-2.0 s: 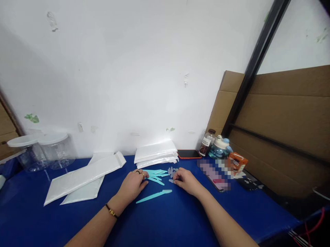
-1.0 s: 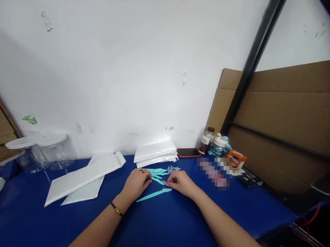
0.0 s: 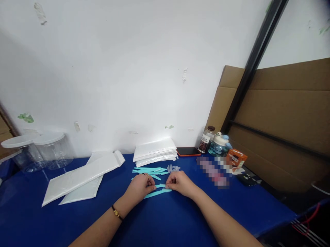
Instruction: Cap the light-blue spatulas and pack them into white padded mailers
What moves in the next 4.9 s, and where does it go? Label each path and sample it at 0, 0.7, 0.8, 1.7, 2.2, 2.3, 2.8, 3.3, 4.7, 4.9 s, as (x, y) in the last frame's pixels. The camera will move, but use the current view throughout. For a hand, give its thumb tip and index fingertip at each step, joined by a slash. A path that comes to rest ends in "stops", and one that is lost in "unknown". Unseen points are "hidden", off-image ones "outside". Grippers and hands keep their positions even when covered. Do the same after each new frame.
light-blue spatula: (157, 186) (158, 192) stops
light-blue spatula: (152, 176) (155, 178) (154, 176) (159, 185) (157, 184) (157, 184) (157, 188) (160, 190) stops
light-blue spatula: hidden hidden hidden hidden hidden hidden (150, 177) (151, 178) (158, 183) (159, 187)
small clear cap: hidden (179, 178) (178, 179) (173, 179) (172, 183) (171, 183) (167, 187) (172, 183) hidden hidden
small clear cap: hidden hidden hidden hidden hidden hidden hidden (173, 173) (167, 180) (165, 184)
left hand: (155, 188)/(154, 188) (148, 180)/(148, 179) (147, 180)/(148, 178) (152, 185)/(154, 183) (151, 183)/(148, 190) (151, 183)/(147, 190) (152, 188)/(150, 192) (145, 178)/(145, 180) (154, 182)/(155, 184) (157, 185)/(158, 187)
right hand: (166, 187)/(167, 189) (182, 180)/(179, 178) (181, 181)/(179, 179) (176, 180)/(173, 180) (176, 184)/(172, 184) (175, 185)/(172, 184) (170, 189)/(169, 188) (176, 175)/(172, 172) (170, 182)/(169, 179) (168, 186)/(167, 183)

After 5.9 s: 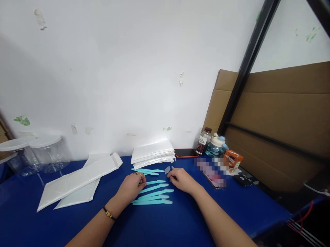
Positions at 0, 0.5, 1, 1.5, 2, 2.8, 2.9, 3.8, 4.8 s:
light-blue spatula: hidden hidden hidden hidden hidden (148, 172) (148, 175) (155, 182) (155, 182)
small clear cap: hidden hidden (172, 172) (169, 179) (167, 179) (166, 182) (166, 182) hidden hidden
small clear cap: hidden hidden hidden hidden hidden (178, 170) (178, 169) (164, 181) (164, 181)
left hand: (145, 184)/(144, 185) (145, 184)/(144, 185) (145, 184)/(144, 185) (145, 184)/(145, 186) (145, 184)/(144, 185) (143, 175)/(145, 173) (143, 176)/(144, 175) (150, 181)/(150, 185) (150, 181)/(150, 186)
right hand: (173, 178)/(167, 180) (181, 169)/(175, 170) (175, 173)/(171, 175) (173, 180)/(172, 179) (169, 180)/(168, 181) (183, 170)/(180, 169) (182, 171)/(179, 170) (168, 180)/(163, 181) (167, 181)/(163, 182)

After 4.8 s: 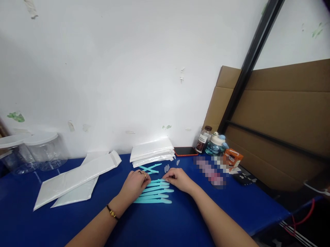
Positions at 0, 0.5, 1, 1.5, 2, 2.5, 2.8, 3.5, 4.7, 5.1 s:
light-blue spatula: (149, 169) (149, 171) (148, 174) (150, 174) (152, 183) stops
small clear cap: (178, 162) (175, 162) (165, 167) (161, 173) hidden hidden hidden hidden hidden hidden
small clear cap: hidden hidden hidden hidden (168, 167) (170, 172) (170, 171) (162, 174) (159, 177) (157, 176)
left hand: (148, 180)/(148, 185) (142, 173)/(146, 168) (142, 171)/(143, 175) (146, 173)/(146, 176) (144, 176)/(145, 174) (143, 177)/(142, 179) (143, 177)/(142, 179) (145, 176)/(145, 178) (148, 178)/(147, 181) (140, 173)/(142, 170)
right hand: (166, 180)/(162, 181) (177, 163)/(174, 164) (167, 169)/(165, 165) (161, 174)/(160, 171) (173, 168)/(168, 166) (174, 174)/(171, 172) (173, 172)/(169, 173) (165, 175)/(160, 175) (163, 178)/(158, 178) (172, 169)/(164, 167)

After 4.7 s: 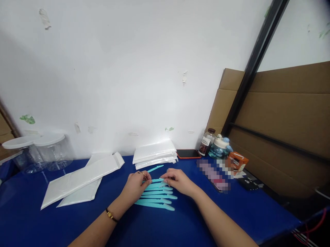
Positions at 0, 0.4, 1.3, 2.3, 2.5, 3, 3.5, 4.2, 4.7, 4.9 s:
light-blue spatula: (155, 205) (155, 205) (155, 205) (155, 205) (155, 205) (155, 205) (158, 197) (163, 170) (182, 169) (179, 170)
light-blue spatula: (154, 201) (154, 201) (154, 201) (154, 201) (154, 201) (154, 201) (158, 195) (163, 170) (183, 169) (179, 171)
light-blue spatula: (158, 197) (158, 197) (158, 197) (158, 197) (158, 197) (158, 197) (159, 193) (163, 170) (183, 169) (179, 171)
light-blue spatula: (156, 193) (156, 193) (156, 193) (156, 193) (156, 193) (156, 193) (159, 190) (163, 170) (183, 169) (179, 171)
light-blue spatula: (156, 189) (156, 189) (156, 189) (156, 189) (156, 189) (156, 189) (159, 188) (163, 170) (183, 169) (179, 171)
light-blue spatula: (156, 187) (156, 187) (156, 187) (156, 187) (156, 187) (156, 187) (159, 187) (164, 171) (183, 169) (179, 171)
light-blue spatula: (156, 185) (156, 185) (156, 185) (156, 185) (156, 185) (156, 185) (159, 186) (163, 170) (183, 169) (179, 171)
light-blue spatula: (154, 181) (150, 181) (150, 181) (150, 181) (150, 181) (150, 181) (160, 182) (164, 171) (183, 169) (179, 171)
light-blue spatula: (154, 169) (151, 170) (152, 174) (153, 174) (154, 174) (152, 179) (159, 183) (163, 170) (182, 169) (179, 170)
small clear cap: (168, 172) (168, 172) (173, 165) (169, 171) (168, 171) (162, 179) hidden hidden hidden hidden
left hand: (151, 180)/(150, 183) (143, 175)/(145, 172) (139, 170)/(139, 175) (142, 171)/(136, 178) (144, 172)/(135, 178) (146, 174)/(140, 182) (158, 202)/(157, 181) (161, 179)/(163, 174) (124, 175)/(114, 150) (101, 183)/(92, 157)
right hand: (166, 180)/(161, 180) (175, 171)/(166, 169) (175, 168)/(173, 168) (173, 172)/(168, 172) (173, 172)/(167, 171) (166, 181)/(161, 181) (173, 177)/(168, 177) (162, 181)/(159, 168) (175, 165)/(173, 163) (171, 167)/(169, 168)

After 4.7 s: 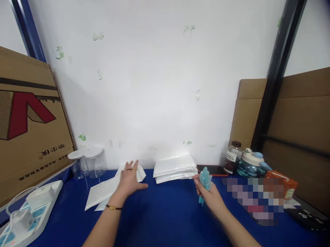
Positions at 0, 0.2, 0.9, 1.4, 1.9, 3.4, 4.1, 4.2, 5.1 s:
light-blue spatula: (204, 185) (200, 187) (185, 155) hidden hidden hidden hidden hidden hidden
light-blue spatula: (204, 185) (200, 187) (185, 155) hidden hidden hidden hidden hidden hidden
light-blue spatula: (204, 185) (200, 187) (185, 155) hidden hidden hidden hidden hidden hidden
light-blue spatula: (204, 185) (200, 187) (185, 155) hidden hidden hidden hidden hidden hidden
light-blue spatula: (204, 185) (200, 187) (185, 155) hidden hidden hidden hidden hidden hidden
light-blue spatula: (204, 185) (200, 187) (185, 155) hidden hidden hidden hidden hidden hidden
light-blue spatula: (204, 185) (200, 187) (186, 155) hidden hidden hidden hidden hidden hidden
light-blue spatula: (204, 185) (200, 187) (186, 155) hidden hidden hidden hidden hidden hidden
light-blue spatula: (204, 185) (200, 187) (187, 155) hidden hidden hidden hidden hidden hidden
white padded mailer: (111, 187) (116, 184) (161, 172) (152, 175) (155, 185) (159, 168) (172, 162) (174, 160) (174, 160)
white padded mailer: (116, 194) (116, 194) (116, 194) (116, 194) (116, 194) (115, 189) (123, 185) (128, 187) (168, 188)
left hand: (147, 187)/(138, 162) (127, 192)/(121, 167) (158, 182)/(155, 168) (158, 178)/(152, 167) (157, 175)/(153, 165) (134, 170)/(124, 166) (126, 179)/(126, 168) (132, 182)/(137, 170) (167, 198)/(179, 176)
right hand: (195, 180)/(193, 178) (192, 183)/(189, 184) (185, 144)/(176, 150) (160, 149)/(159, 144) (163, 161)/(160, 154) (178, 150)/(177, 155) (180, 171)/(178, 168) (175, 178)/(174, 170) (188, 174)/(182, 173)

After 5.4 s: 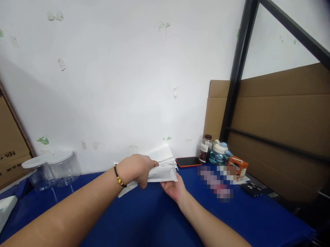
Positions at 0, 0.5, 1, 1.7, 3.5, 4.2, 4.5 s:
white padded mailer: (148, 178) (140, 188) (116, 200) (129, 186) hidden (98, 195) (98, 195)
bunch of light-blue spatulas: hidden hidden (166, 199) (164, 203) (153, 202) stops
left hand: (143, 188)/(159, 168) (130, 201)/(151, 177) (100, 212)/(129, 185) (112, 193)/(139, 176) unknown
right hand: (169, 169)/(165, 166) (166, 172)/(166, 174) (172, 181)/(176, 187) (169, 188)/(170, 186) (161, 205)/(158, 192) (159, 206)/(155, 195) (159, 200)/(156, 197)

